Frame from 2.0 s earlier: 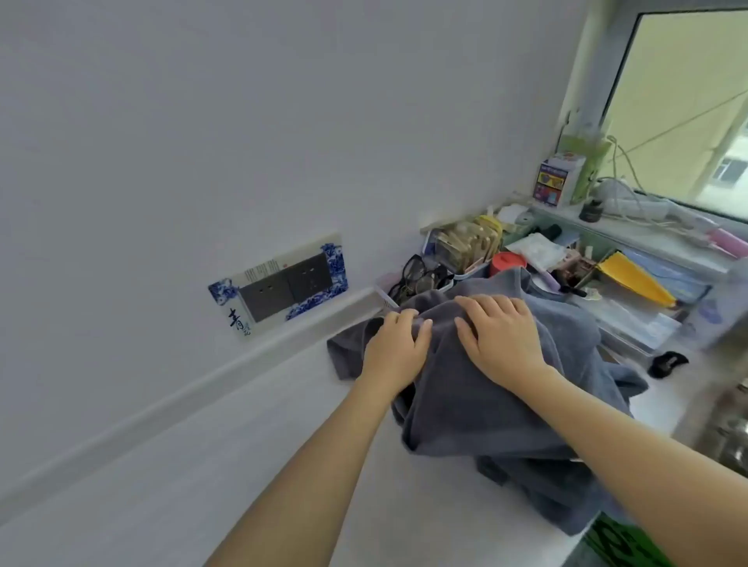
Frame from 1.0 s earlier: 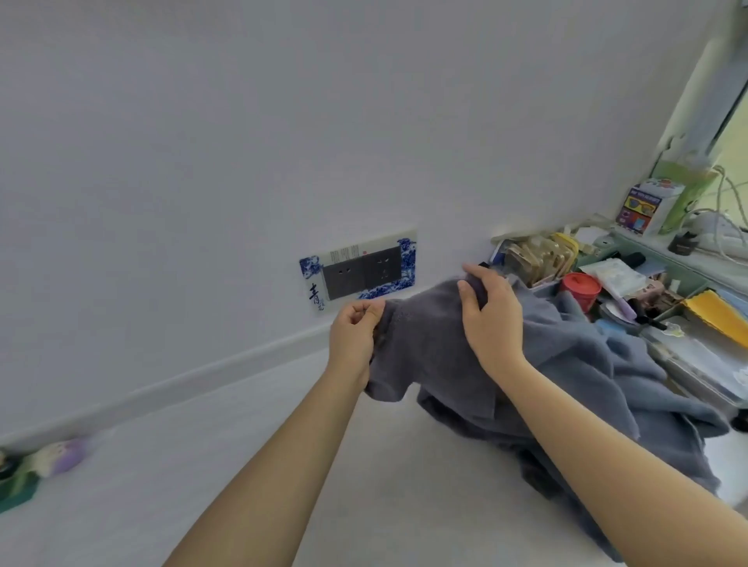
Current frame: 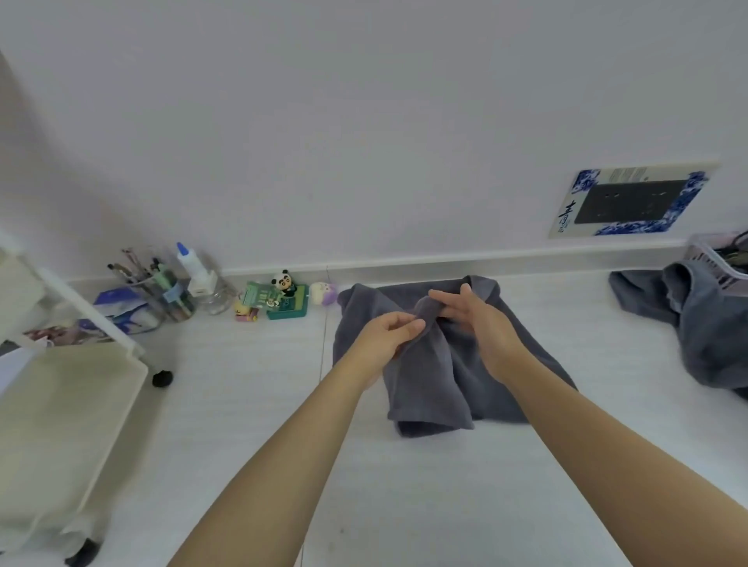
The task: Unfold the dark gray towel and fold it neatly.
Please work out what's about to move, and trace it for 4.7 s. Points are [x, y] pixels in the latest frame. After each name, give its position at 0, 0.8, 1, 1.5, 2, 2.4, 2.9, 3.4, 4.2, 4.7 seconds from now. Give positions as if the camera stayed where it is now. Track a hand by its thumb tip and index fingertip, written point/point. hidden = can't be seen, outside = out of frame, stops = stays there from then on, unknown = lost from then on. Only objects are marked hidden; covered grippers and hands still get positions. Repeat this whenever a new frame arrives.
dark gray towel: [442, 357] [514, 379] [542, 393] [544, 397] [504, 424] [508, 441] [512, 429] [504, 408] [511, 402] [471, 399]
left hand: [426, 321]/[426, 322] [519, 303]/[535, 310] [563, 311]/[565, 315] [533, 367]/[514, 341] [451, 395]/[427, 414] [476, 408]/[464, 373] [476, 349]/[467, 321] [465, 341]/[447, 318] [367, 386]/[357, 367] [302, 393]/[283, 392]
right hand: [463, 287]/[428, 293] [614, 346]/[612, 353] [721, 347]/[713, 348] [613, 403]/[603, 388] [583, 403]/[592, 407] [568, 454]/[564, 426] [542, 363]/[539, 346] [511, 353]/[509, 339] [446, 395]/[444, 383] [367, 393]/[373, 372]

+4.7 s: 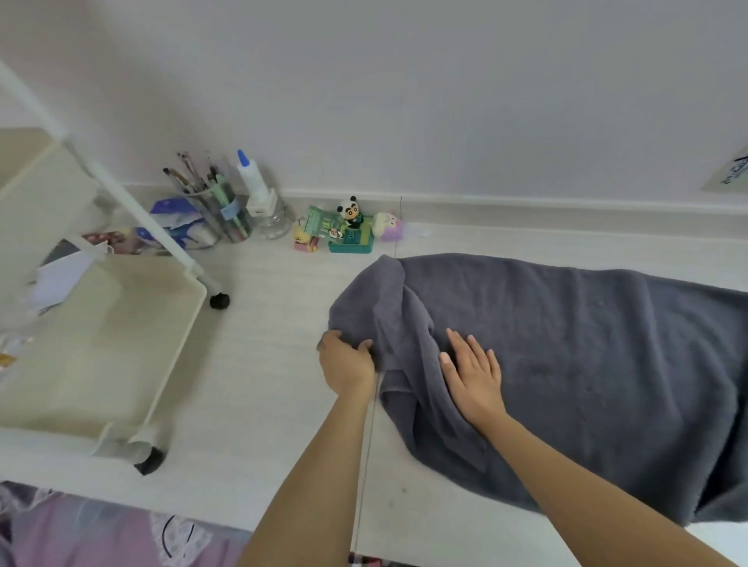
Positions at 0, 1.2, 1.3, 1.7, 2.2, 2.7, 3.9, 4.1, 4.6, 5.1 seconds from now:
dark gray towel: [573, 380] [532, 369] [534, 373] [482, 381] [472, 384] [455, 390] [468, 380] [482, 388] [518, 407] [538, 402]
left hand: [365, 339]/[344, 334] [357, 349]/[353, 358] [326, 335]/[325, 341] [258, 342]/[221, 323] [294, 380]/[279, 374] [281, 310]/[278, 302] [326, 318]/[309, 293] [350, 355]/[337, 323] [491, 370]/[468, 329] outside/[738, 394]
right hand: [445, 354]/[448, 328] [430, 358]/[443, 333] [435, 358]/[444, 333] [425, 389]/[441, 348] [370, 400]/[388, 390] [363, 380]/[368, 355] [357, 358]/[362, 335] [423, 365]/[434, 340] [581, 399]/[583, 370] outside

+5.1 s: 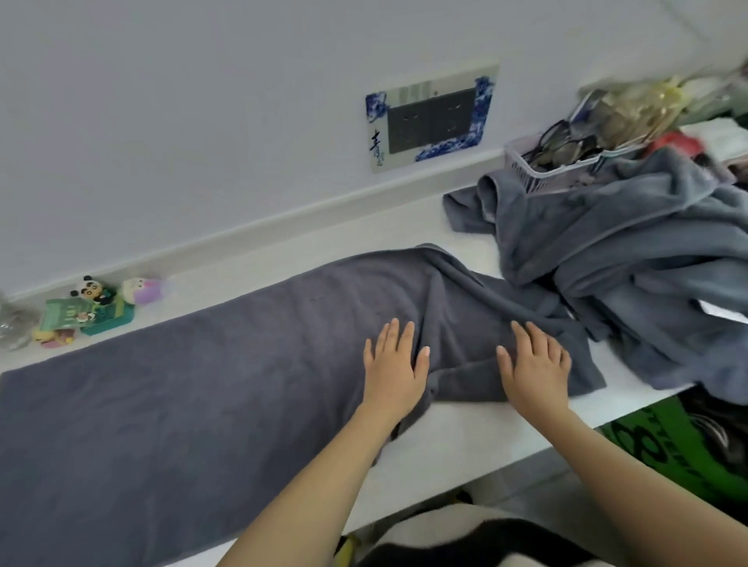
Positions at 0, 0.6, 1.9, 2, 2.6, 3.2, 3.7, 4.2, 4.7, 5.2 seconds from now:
dark gray towel: [275, 392] [318, 373] [288, 398] [287, 390] [218, 415] [139, 439] [132, 440] [201, 403] [360, 342] [355, 343]
left hand: [424, 345]/[410, 318] [496, 336]/[487, 353] [401, 341]/[411, 351] [415, 339]/[410, 354] [165, 379]/[178, 376] outside outside [55, 506]/[59, 519] [244, 418]/[245, 436] [231, 404]/[242, 412]
right hand: [503, 347]/[518, 324] [537, 354]/[538, 331] [494, 318]/[496, 321] [486, 304]/[489, 312] [281, 198]/[282, 222] [108, 347]/[118, 329] [50, 390]/[74, 371] [180, 402]/[188, 362] [343, 338]/[329, 307] [246, 437]/[252, 414]

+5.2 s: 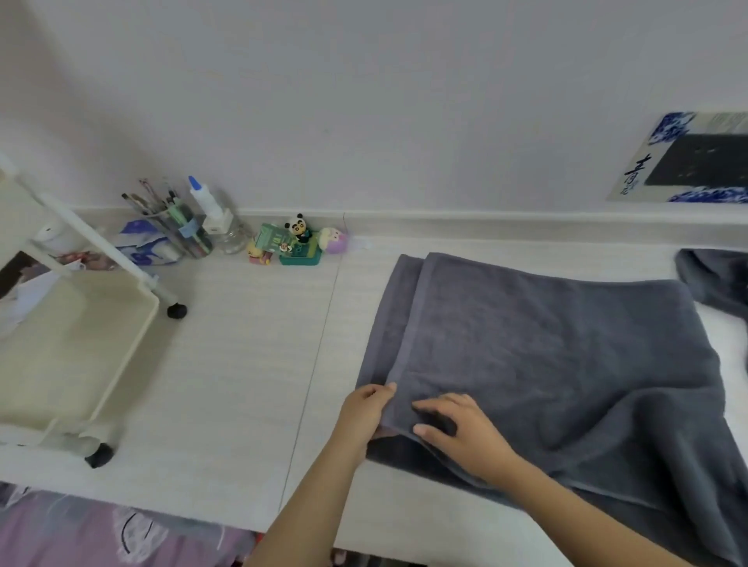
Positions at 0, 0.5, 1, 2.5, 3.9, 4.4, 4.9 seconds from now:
dark gray towel: [549, 386] [521, 385] [507, 379] [475, 375] [482, 389] [458, 373] [458, 377]
left hand: [393, 383]/[399, 395] [416, 312]/[410, 329] [377, 289]/[380, 299] [337, 384]/[322, 395] [351, 405]/[353, 360] [356, 392]/[358, 356] [408, 401]/[409, 370]
right hand: [410, 426]/[410, 403] [417, 396]/[427, 422] [379, 378]/[383, 390] [321, 422]/[325, 423] [474, 471]/[487, 488] [536, 451]/[534, 463] [656, 505]/[666, 541]

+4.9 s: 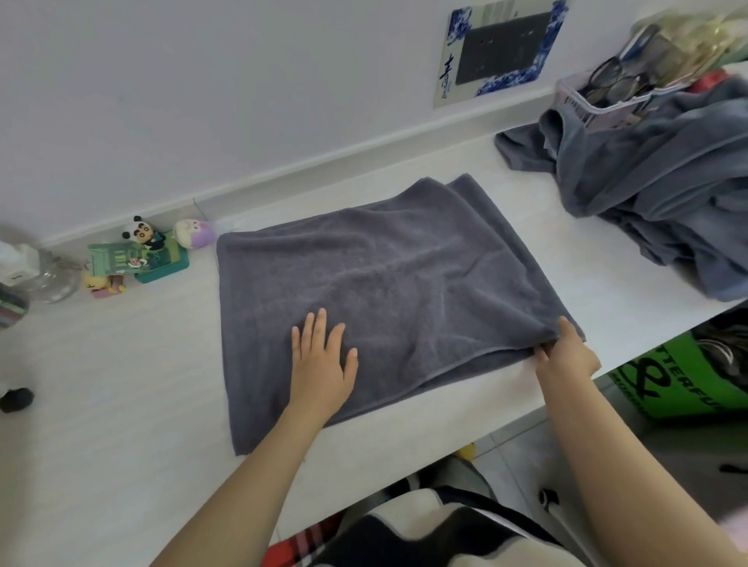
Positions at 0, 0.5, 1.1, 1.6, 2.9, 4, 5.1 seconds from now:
dark gray towel: [386, 304] [390, 301] [394, 305] [395, 305] [443, 258] [429, 255] [393, 295]
left hand: [354, 346]/[341, 321] [376, 348]/[355, 316] [436, 328]/[408, 296] [479, 319]/[470, 287] [502, 148]/[488, 143] [517, 199]/[506, 177] [503, 285]/[493, 281]
right hand: [555, 318]/[567, 340] [576, 315]/[575, 322] [574, 312]/[576, 326] [531, 313]/[536, 297] [537, 275]/[547, 268] [545, 276]/[557, 269] [471, 213]/[440, 203]

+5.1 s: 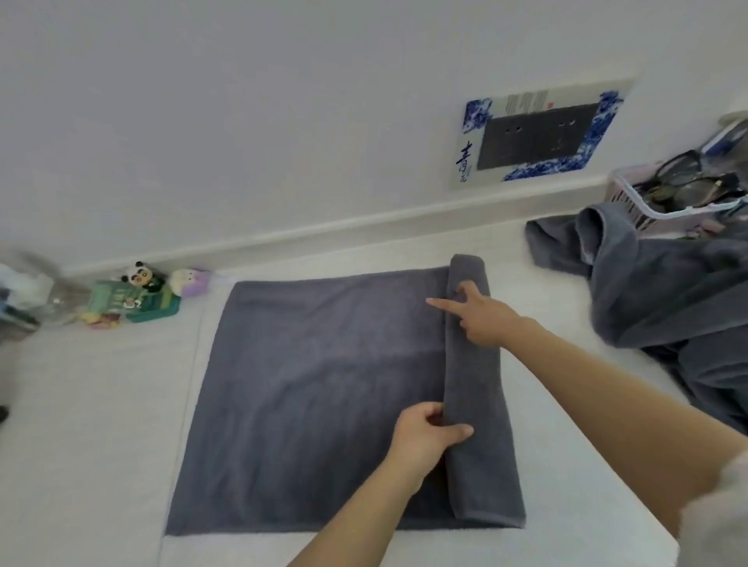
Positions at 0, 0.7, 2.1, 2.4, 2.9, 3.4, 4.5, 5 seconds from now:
dark gray towel: [351, 397] [289, 424] [346, 410] [356, 421] [354, 437] [344, 402] [356, 398] [356, 398]
left hand: [471, 424]/[464, 413] [264, 451]/[257, 464] [211, 425]/[212, 447] [232, 462]/[229, 480] [240, 491]/[233, 514] [221, 444]/[225, 470] [301, 414]/[285, 385] [299, 529]/[301, 507]
right hand: [463, 317]/[431, 298] [321, 299]/[315, 301] [464, 379]/[477, 400] [456, 432]/[482, 437] [480, 463]/[504, 492] [481, 418]/[495, 440] [432, 401]/[444, 362] [432, 497]/[430, 477]

